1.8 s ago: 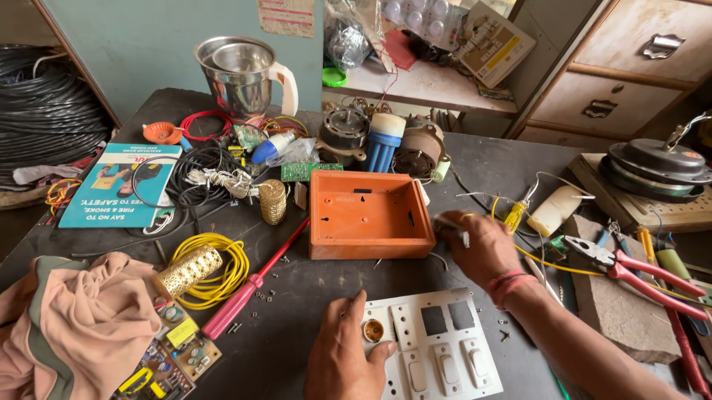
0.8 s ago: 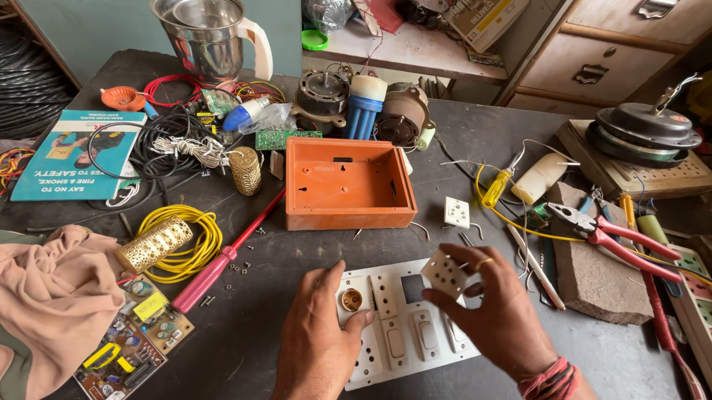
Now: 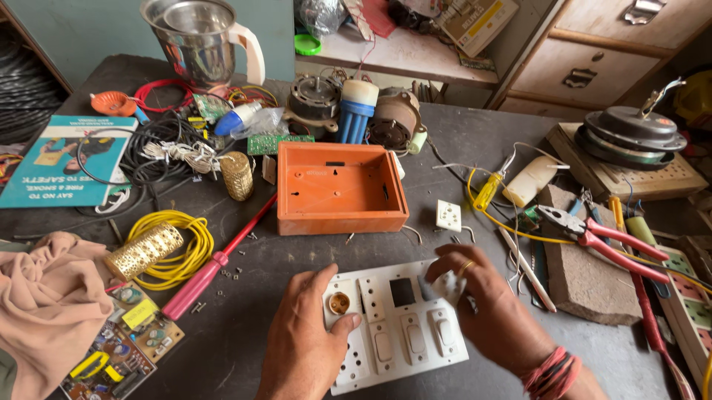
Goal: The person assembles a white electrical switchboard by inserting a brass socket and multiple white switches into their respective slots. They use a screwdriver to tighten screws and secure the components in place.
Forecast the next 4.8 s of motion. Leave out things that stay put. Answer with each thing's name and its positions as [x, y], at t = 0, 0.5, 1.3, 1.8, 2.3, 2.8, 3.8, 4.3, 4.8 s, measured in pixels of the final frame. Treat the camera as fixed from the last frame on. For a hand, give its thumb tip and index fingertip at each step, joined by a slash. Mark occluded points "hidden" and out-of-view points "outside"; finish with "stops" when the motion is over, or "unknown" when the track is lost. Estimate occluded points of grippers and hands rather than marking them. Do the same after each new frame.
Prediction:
white five-pin socket module: [448, 287] [406, 291] [406, 303] [401, 303] [403, 308] [399, 291] stops
white five-pin socket module: [448, 216] [448, 216] [448, 216] [448, 216] [448, 216] [448, 216] [435, 286] [429, 286] [428, 285]
right hand: [453, 296]/[429, 277] [421, 311]/[398, 261] [382, 320]/[370, 273] [373, 320]/[369, 278] [373, 321]/[364, 264] [393, 300]/[387, 256] [447, 270]/[432, 261] [437, 270]/[425, 263] [431, 285]/[427, 252]

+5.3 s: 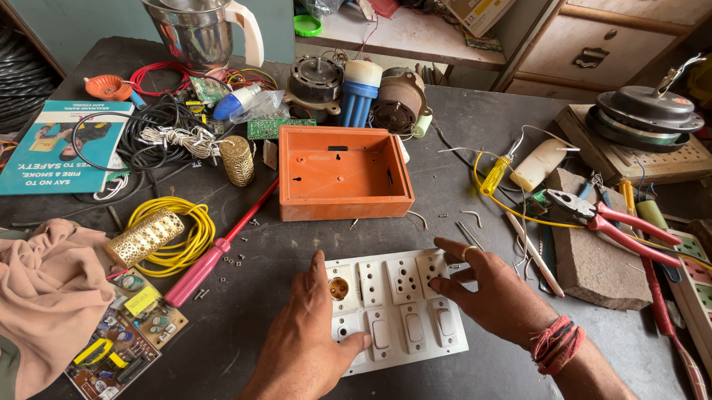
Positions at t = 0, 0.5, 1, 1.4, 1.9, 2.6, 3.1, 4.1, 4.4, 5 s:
white switchboard panel: [393, 311] [379, 315] [375, 312] [379, 294] [374, 300] [375, 322] [379, 320] stops
white five-pin socket module: [403, 279] [391, 283] [387, 282] [395, 272] [390, 274] [388, 285] [405, 265] [436, 248] [452, 229] [452, 229]
white five-pin socket module: [433, 272] [422, 276] [419, 278] [432, 268] [425, 268] [416, 285] [430, 286] [475, 233] [486, 219] [490, 216]
left hand: [365, 341]/[310, 251] [373, 300]/[323, 259] [379, 299]/[328, 259] [384, 287]/[334, 247] [380, 287]/[331, 242] [366, 288]/[334, 254] [370, 288]/[337, 256] [366, 289]/[333, 263] [364, 287]/[331, 260] [358, 290]/[337, 265]
right hand: [430, 284]/[432, 240] [416, 289]/[417, 239] [409, 284]/[418, 245] [403, 283]/[422, 255] [401, 280]/[414, 240] [376, 305]/[404, 258] [407, 284]/[415, 269] [430, 261]/[439, 232] [494, 232]/[500, 225] [466, 274]/[456, 259]

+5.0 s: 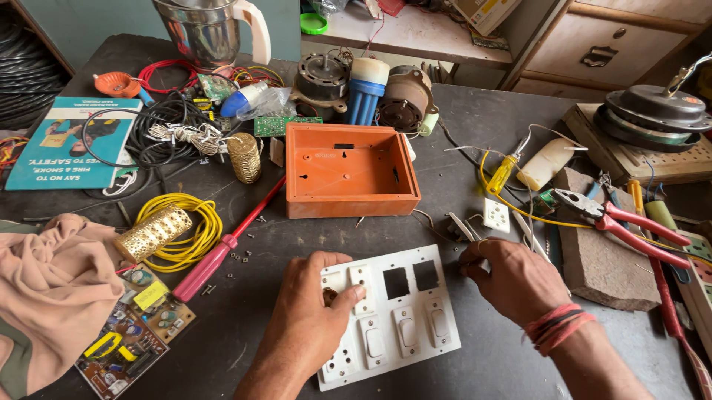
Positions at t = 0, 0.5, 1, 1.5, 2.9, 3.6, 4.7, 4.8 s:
white switchboard panel: [385, 316] [396, 319] [396, 319] [389, 313] [393, 313] [394, 314] [397, 311] [399, 310]
left hand: [364, 288]/[343, 263] [378, 297]/[356, 262] [372, 311]/[356, 265] [371, 312]/[355, 257] [374, 307]/[352, 262] [371, 308]/[354, 263] [373, 310]/[362, 266] [375, 310]/[364, 267]
right hand: [472, 274]/[462, 259] [467, 256]/[468, 252] [463, 260]/[465, 260] [452, 252]/[446, 239] [463, 263]/[465, 252] [396, 285]/[388, 271] [388, 283]/[380, 270] [387, 282]/[383, 268]

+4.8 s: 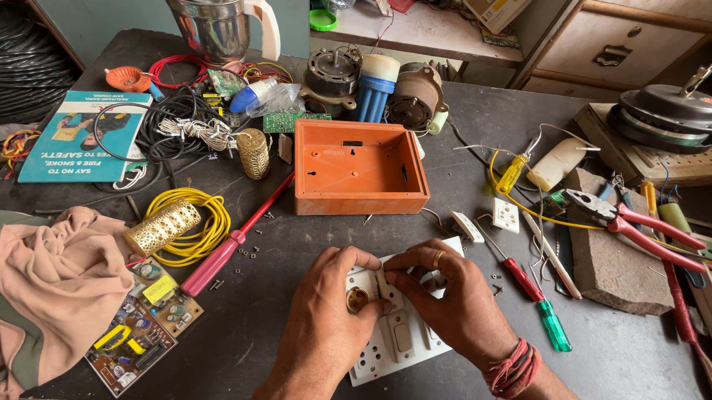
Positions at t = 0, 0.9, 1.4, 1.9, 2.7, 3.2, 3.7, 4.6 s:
white switchboard panel: [406, 309] [397, 249] [384, 257] [386, 257] [391, 258] stops
left hand: [381, 308]/[371, 265] [378, 265]/[316, 249] [360, 275]/[377, 281] [359, 278]/[368, 283] [367, 281]/[378, 289] stops
right hand: [394, 280]/[390, 266] [405, 273]/[416, 257] [388, 307]/[391, 289] [520, 269]/[523, 266] [458, 267]/[456, 253] [396, 287]/[396, 289] [390, 288]/[392, 289] [403, 308]/[388, 289]

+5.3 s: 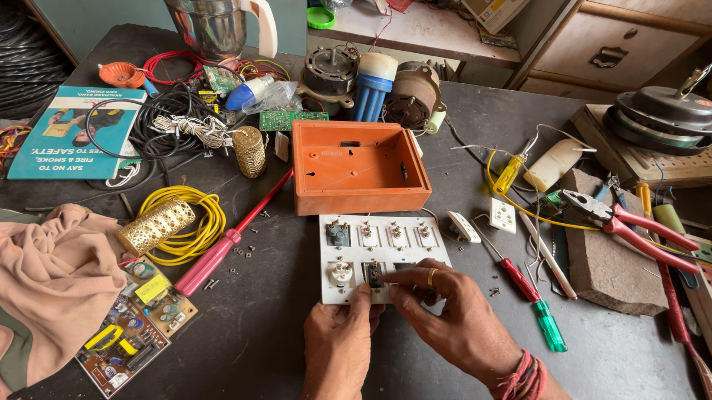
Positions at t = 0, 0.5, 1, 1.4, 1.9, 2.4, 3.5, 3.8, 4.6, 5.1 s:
white switchboard panel: [386, 260] [390, 257] [381, 257] [403, 227] [401, 290] [358, 268] [379, 281] [382, 285] [385, 289] [378, 287]
left hand: [360, 283]/[376, 295] [364, 281]/[373, 293] [359, 275]/[371, 287] [350, 239]/[364, 258] [379, 267]/[368, 270] [349, 249]/[330, 257] [362, 264]/[350, 276] [368, 266]/[352, 274] [371, 270]/[358, 277] [362, 268]/[349, 276]
right hand: [394, 297]/[382, 277] [464, 255]/[468, 244] [432, 266]/[421, 243] [440, 259]/[433, 237] [449, 244]/[438, 256] [514, 266]/[521, 266] [425, 281]/[421, 264] [393, 287]/[384, 271] [393, 291]/[380, 273] [383, 314]/[367, 282]

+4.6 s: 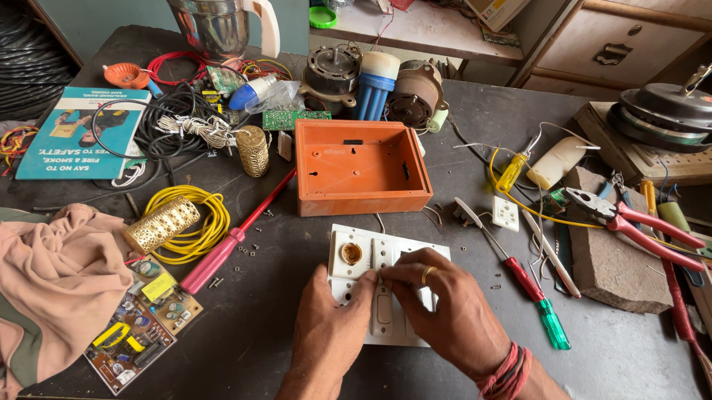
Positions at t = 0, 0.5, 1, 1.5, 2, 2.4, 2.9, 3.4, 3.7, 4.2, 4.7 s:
white switchboard panel: [387, 287] [380, 285] [394, 258] [385, 273] [375, 276] [375, 279] [385, 286] [389, 292] [393, 292] [395, 295] [392, 286]
left hand: [373, 268]/[360, 275] [364, 266]/[351, 274] [373, 250]/[324, 220] [324, 243]/[355, 253] [346, 268]/[346, 266] [348, 270]/[349, 269] [359, 275]/[363, 273] [367, 279]/[373, 283] [372, 277]/[377, 282] stops
right hand: [395, 289]/[382, 271] [385, 311]/[369, 280] [434, 253]/[435, 233] [408, 320]/[397, 299] [407, 345]/[390, 314] [486, 246]/[483, 241] [467, 245]/[473, 241] [403, 282]/[398, 276] [398, 281]/[396, 273] [397, 286]/[397, 279] [394, 279]/[398, 275]

